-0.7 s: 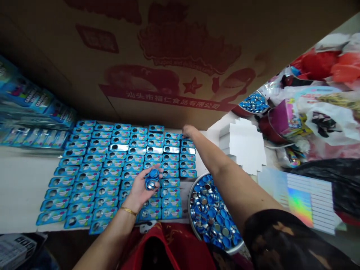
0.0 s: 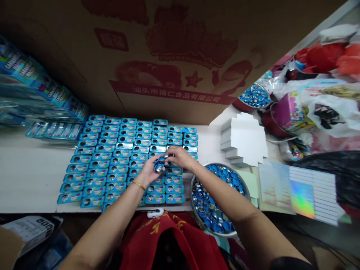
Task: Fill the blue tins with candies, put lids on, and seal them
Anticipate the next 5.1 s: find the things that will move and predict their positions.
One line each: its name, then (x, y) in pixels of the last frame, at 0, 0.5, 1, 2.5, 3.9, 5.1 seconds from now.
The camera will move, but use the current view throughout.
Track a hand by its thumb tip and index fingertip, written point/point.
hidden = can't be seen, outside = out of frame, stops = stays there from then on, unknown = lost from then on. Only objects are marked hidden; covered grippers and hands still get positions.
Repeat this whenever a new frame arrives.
handful of blue metal lids: (160, 165) (163, 163) (159, 164) (154, 173) (159, 175) (160, 171)
left hand: (162, 156)/(166, 154) (166, 157)/(168, 153) (163, 155)/(163, 153) (156, 161)/(160, 161) (165, 165)/(161, 164) (161, 164)/(163, 162)
right hand: (165, 160)/(164, 158) (178, 151)/(177, 147) (187, 137)/(187, 132) (186, 143)/(187, 138) (185, 150)/(185, 143) (164, 168)/(162, 162)

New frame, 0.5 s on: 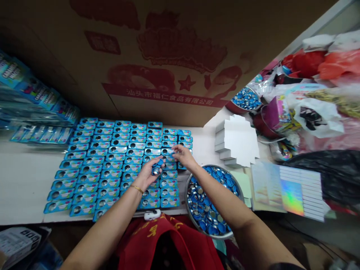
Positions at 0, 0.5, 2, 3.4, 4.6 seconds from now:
handful of blue metal lids: (157, 167) (154, 168) (148, 177) (153, 179) (155, 175)
left hand: (161, 161)/(163, 157) (158, 159)/(158, 156) (150, 164)/(154, 165) (159, 169)/(156, 168) (156, 167)/(157, 165)
right hand: (173, 154)/(172, 150) (182, 140)/(182, 135) (181, 145)/(182, 140) (180, 152)/(180, 146) (159, 172)/(156, 166)

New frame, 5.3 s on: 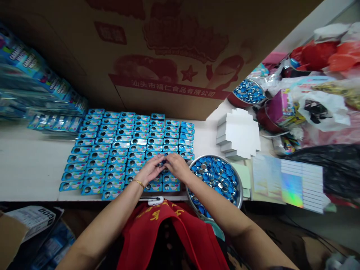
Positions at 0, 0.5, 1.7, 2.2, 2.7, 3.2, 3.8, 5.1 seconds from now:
handful of blue metal lids: (161, 163) (167, 163) (152, 163) (141, 161) (141, 154) (143, 152) (146, 149) (143, 152)
left hand: (163, 157)/(163, 155) (169, 163)/(170, 158) (155, 158)/(156, 155) (145, 153)/(143, 152) (147, 147)/(144, 147) (146, 149)/(145, 145) (147, 149)/(148, 141) (143, 153)/(145, 144)
right hand: (166, 163)/(164, 159) (170, 159)/(168, 156) (172, 141)/(169, 139) (168, 124)/(170, 120) (157, 129)/(159, 126) (169, 129)/(169, 126) (148, 149)/(146, 146) unknown

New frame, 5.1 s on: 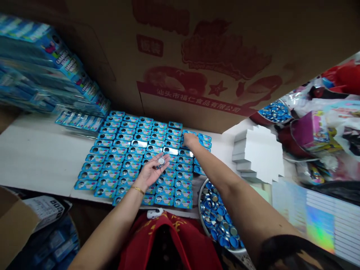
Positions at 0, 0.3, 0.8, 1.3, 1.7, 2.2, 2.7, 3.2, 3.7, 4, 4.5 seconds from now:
handful of blue metal lids: (160, 162) (162, 165) (163, 174) (161, 169) (169, 171) hidden hidden hidden hidden hidden hidden
handful of blue metal lids: hidden hidden hidden hidden hidden hidden hidden hidden hidden (227, 207) (204, 201)
left hand: (161, 164)/(163, 154) (165, 166)/(167, 155) (165, 169)/(166, 167) (161, 169)/(163, 165) (166, 171)/(167, 169) (167, 175)/(165, 171) (172, 185)/(169, 172) (157, 186)/(156, 180) (168, 191)/(168, 186) (183, 199)/(182, 194) (200, 187)/(208, 197)

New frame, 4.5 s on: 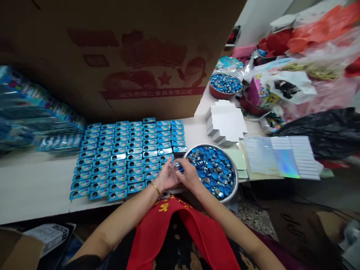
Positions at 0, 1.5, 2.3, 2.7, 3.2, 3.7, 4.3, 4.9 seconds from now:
handful of blue metal lids: (178, 167) (137, 175) (137, 176) (135, 173) (144, 179) (141, 176) (141, 175) (143, 174)
left hand: (173, 158)/(181, 163) (139, 170)/(142, 166) (141, 170)/(142, 169) (136, 169)/(138, 167) (146, 171)/(147, 171) (143, 171)/(144, 170) (141, 174)/(143, 168) (142, 172)/(144, 165)
right hand: (179, 169)/(176, 162) (162, 160)/(165, 153) (161, 165)/(159, 164) (163, 166)/(165, 159) (143, 181)/(142, 178) (162, 172)/(164, 171) (165, 171)/(165, 168) (146, 174)/(148, 173)

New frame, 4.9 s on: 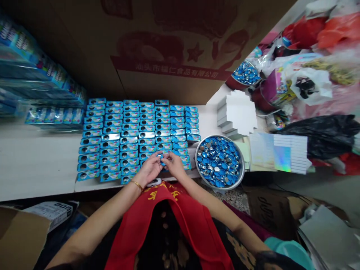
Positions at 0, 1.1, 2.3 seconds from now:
handful of blue metal lids: (161, 159) (159, 164) (151, 163)
left hand: (161, 157)/(162, 150) (159, 162)/(161, 158) (152, 163)/(154, 156)

